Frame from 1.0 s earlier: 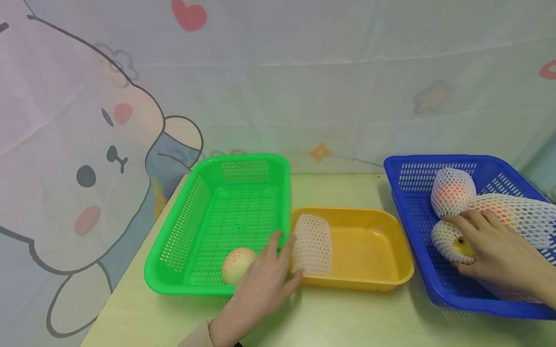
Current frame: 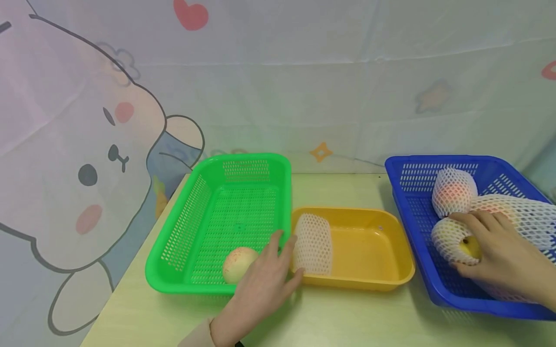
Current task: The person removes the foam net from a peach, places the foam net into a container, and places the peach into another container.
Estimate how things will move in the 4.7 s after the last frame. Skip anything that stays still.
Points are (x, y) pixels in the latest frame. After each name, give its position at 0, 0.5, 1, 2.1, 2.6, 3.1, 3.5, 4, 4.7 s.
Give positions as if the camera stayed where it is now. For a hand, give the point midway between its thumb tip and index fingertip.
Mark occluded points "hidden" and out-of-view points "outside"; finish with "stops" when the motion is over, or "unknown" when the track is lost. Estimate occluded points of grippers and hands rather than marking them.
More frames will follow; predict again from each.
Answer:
yellow-red peach: (457, 241) (457, 242) (458, 241) (461, 238) (456, 238) (456, 237) (456, 235) (447, 230) (423, 232)
white foam net: (452, 239) (452, 240) (453, 239) (457, 237) (452, 237) (452, 236) (453, 234) (445, 230) (422, 232)
right hand: (439, 237) (441, 237) (440, 237) (445, 231) (441, 231) (439, 229) (440, 227) (434, 223) (411, 225)

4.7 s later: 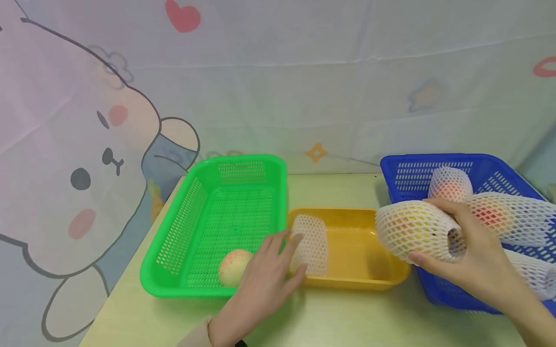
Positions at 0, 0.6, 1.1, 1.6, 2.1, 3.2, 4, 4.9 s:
yellow-red peach: (418, 231) (400, 237) (389, 236) (382, 239) (373, 243) (371, 245) (363, 248) (354, 247)
white foam net: (417, 231) (400, 237) (390, 236) (383, 239) (375, 243) (369, 247) (363, 250) (359, 250)
left hand: (301, 245) (311, 244) (330, 242) (332, 239) (328, 241) (337, 245) stops
right hand: (406, 224) (392, 231) (385, 229) (377, 231) (373, 235) (373, 235) (368, 236) (368, 237)

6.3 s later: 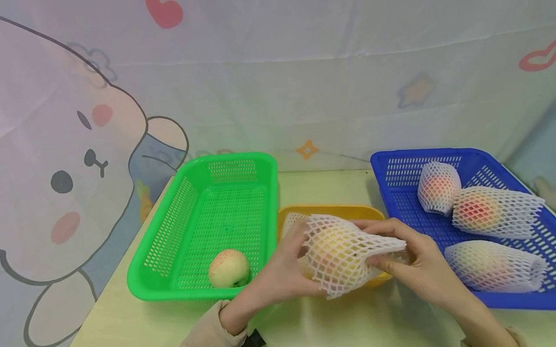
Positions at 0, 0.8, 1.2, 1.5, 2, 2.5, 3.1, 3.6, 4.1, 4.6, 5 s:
yellow-red peach: (334, 252) (324, 247) (320, 241) (317, 238) (310, 234) (303, 229) (288, 223) (261, 217) (255, 216) (250, 221) (250, 230)
white foam net: (347, 254) (344, 248) (345, 244) (347, 241) (351, 237) (357, 232) (365, 227) (365, 224) (369, 219) (360, 218) (346, 228)
left hand: (326, 251) (321, 245) (319, 242) (314, 237) (309, 231) (304, 226) (288, 220) (264, 213) (258, 212) (252, 216) (252, 225)
right hand: (359, 243) (365, 234) (372, 232) (374, 230) (376, 225) (382, 221) (388, 216) (381, 217) (376, 225) (362, 233) (348, 242)

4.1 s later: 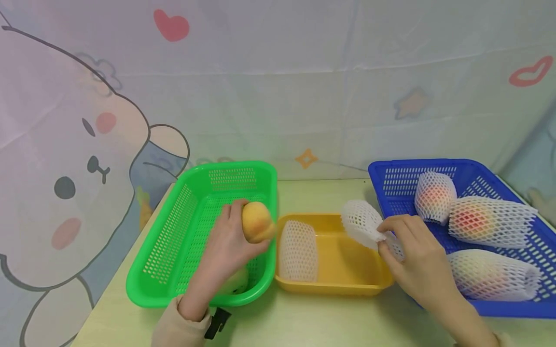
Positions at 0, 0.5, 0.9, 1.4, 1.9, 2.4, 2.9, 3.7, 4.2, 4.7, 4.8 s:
yellow-red peach: (255, 223) (249, 227) (249, 237) stops
white foam net: (367, 227) (358, 225) (345, 235) (339, 240) (334, 243) (333, 248) (333, 249) stops
left hand: (257, 219) (252, 223) (251, 231) (254, 234) (259, 240) (259, 238) (257, 239) (258, 235) (263, 234) (267, 231) (267, 231)
right hand: (373, 232) (360, 240) (347, 249) (339, 250) (330, 257) (321, 266) (322, 261) (323, 261) (326, 260) (337, 253) (340, 252)

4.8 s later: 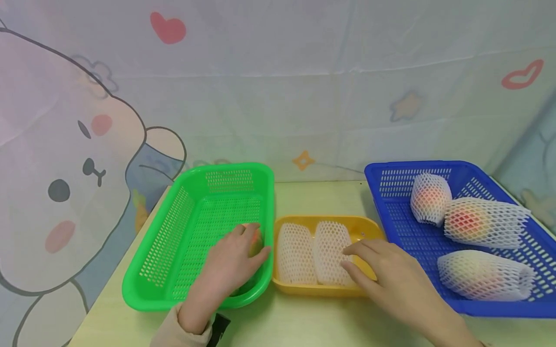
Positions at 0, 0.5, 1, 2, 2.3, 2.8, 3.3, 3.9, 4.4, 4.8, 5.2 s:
pale peach: (477, 275) (477, 275) (477, 275) (477, 275) (477, 275) (477, 275) (476, 274) (473, 273) (469, 272) stops
white foam net: (485, 276) (485, 276) (485, 276) (485, 276) (485, 276) (485, 276) (479, 275) (475, 274) (471, 273) stops
left hand: (264, 233) (271, 238) (278, 241) (274, 239) stops
right hand: (337, 253) (364, 238) (408, 223) (448, 239) (452, 244) (452, 252) (452, 260) (445, 258) (439, 258) stops

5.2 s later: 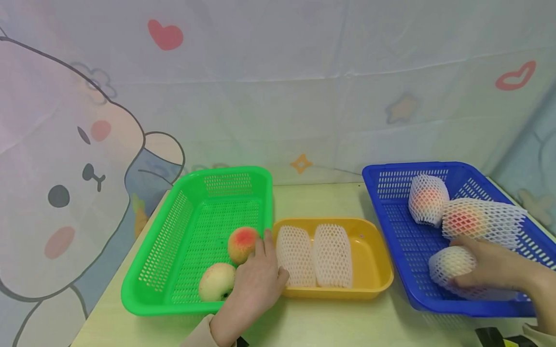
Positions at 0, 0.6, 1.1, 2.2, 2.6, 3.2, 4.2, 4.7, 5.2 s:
pale peach: (464, 270) (456, 261) (450, 254) (438, 250) (436, 250) (433, 251) (430, 254) (425, 256) (412, 261)
white foam net: (465, 271) (456, 262) (450, 256) (438, 252) (436, 251) (433, 252) (430, 255) (426, 257) (413, 262)
left hand: (272, 244) (272, 243) (272, 244) (272, 243) (274, 242) (277, 240) (281, 238) (287, 240) (292, 243)
right hand: (437, 256) (431, 248) (426, 243) (412, 240) (410, 238) (407, 239) (406, 245) (402, 249) (392, 253)

